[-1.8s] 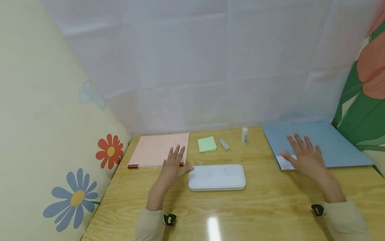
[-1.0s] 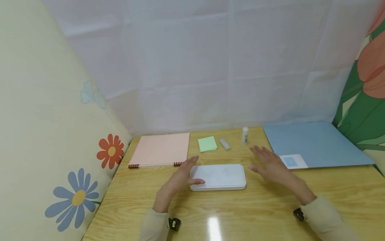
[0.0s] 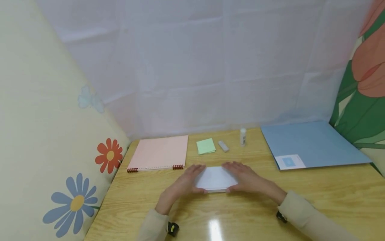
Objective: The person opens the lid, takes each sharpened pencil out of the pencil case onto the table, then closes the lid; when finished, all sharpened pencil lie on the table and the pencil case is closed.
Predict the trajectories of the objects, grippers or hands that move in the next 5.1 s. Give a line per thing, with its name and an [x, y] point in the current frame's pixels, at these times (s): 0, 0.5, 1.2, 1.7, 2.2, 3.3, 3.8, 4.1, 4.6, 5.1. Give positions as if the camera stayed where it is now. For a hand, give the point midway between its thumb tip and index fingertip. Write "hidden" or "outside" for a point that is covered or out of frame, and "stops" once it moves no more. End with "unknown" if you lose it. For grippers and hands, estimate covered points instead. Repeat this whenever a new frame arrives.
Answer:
white plastic pencil case: [216, 179] [216, 179] [216, 179] [216, 179] [216, 179] [216, 179] [218, 179] [218, 178] [217, 172] [218, 171]
left hand: [194, 177] [197, 178] [197, 178] [197, 178] [198, 178] [187, 176] stops
right hand: [212, 176] [209, 179] [208, 179] [208, 180] [208, 179] [214, 173] [217, 165] [219, 160] [222, 147] [224, 147]

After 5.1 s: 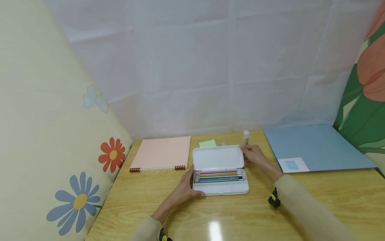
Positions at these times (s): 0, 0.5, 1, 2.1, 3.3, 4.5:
teal pencil with white eraser: hidden hidden hidden hidden [218, 171] [272, 170]
right hand: [227, 148] [227, 149] [230, 146] [220, 177] [223, 171] [271, 173]

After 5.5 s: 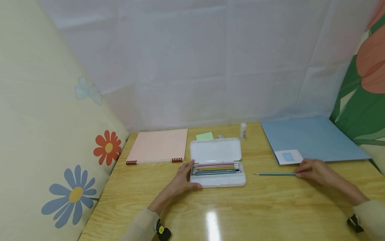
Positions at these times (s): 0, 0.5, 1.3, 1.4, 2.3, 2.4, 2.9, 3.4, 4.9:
light blue pencil with black end: hidden hidden hidden hidden [216, 174] [216, 174] [216, 174] [218, 173] [241, 164]
right hand: [281, 173] [282, 173] [261, 161] [251, 160] [218, 170] [217, 170] [217, 170] [218, 169] [242, 165]

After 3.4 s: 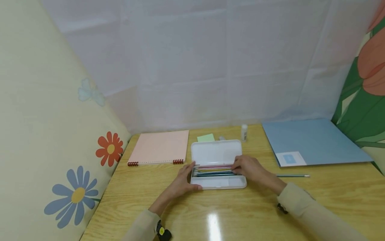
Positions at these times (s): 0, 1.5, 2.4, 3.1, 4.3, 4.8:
light blue pencil with black end: [218, 174] [241, 165] [277, 174] [282, 179] stops
right hand: [219, 170] [242, 166] [277, 175] [286, 178] [284, 176] [275, 170]

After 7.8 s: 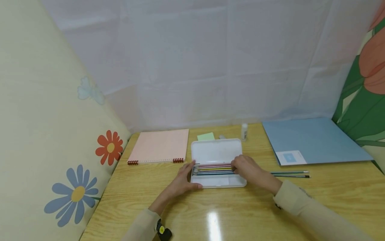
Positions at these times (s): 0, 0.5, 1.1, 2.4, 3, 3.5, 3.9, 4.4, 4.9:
dark navy pencil: [218, 173] [218, 173] [218, 169] [242, 163] [265, 168] [282, 175] stops
right hand: [221, 170] [221, 170] [221, 170] [246, 166] [269, 172] [288, 178] stops

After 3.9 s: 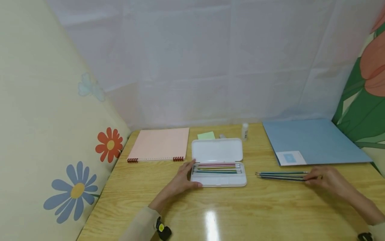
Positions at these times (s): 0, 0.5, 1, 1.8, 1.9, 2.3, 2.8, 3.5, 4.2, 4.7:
dark navy pencil: [286, 179] [285, 178] [285, 177] [294, 177] stops
right hand: [290, 180] [288, 178] [288, 178] [263, 169] [256, 167] [235, 166] [223, 166] [220, 170] stops

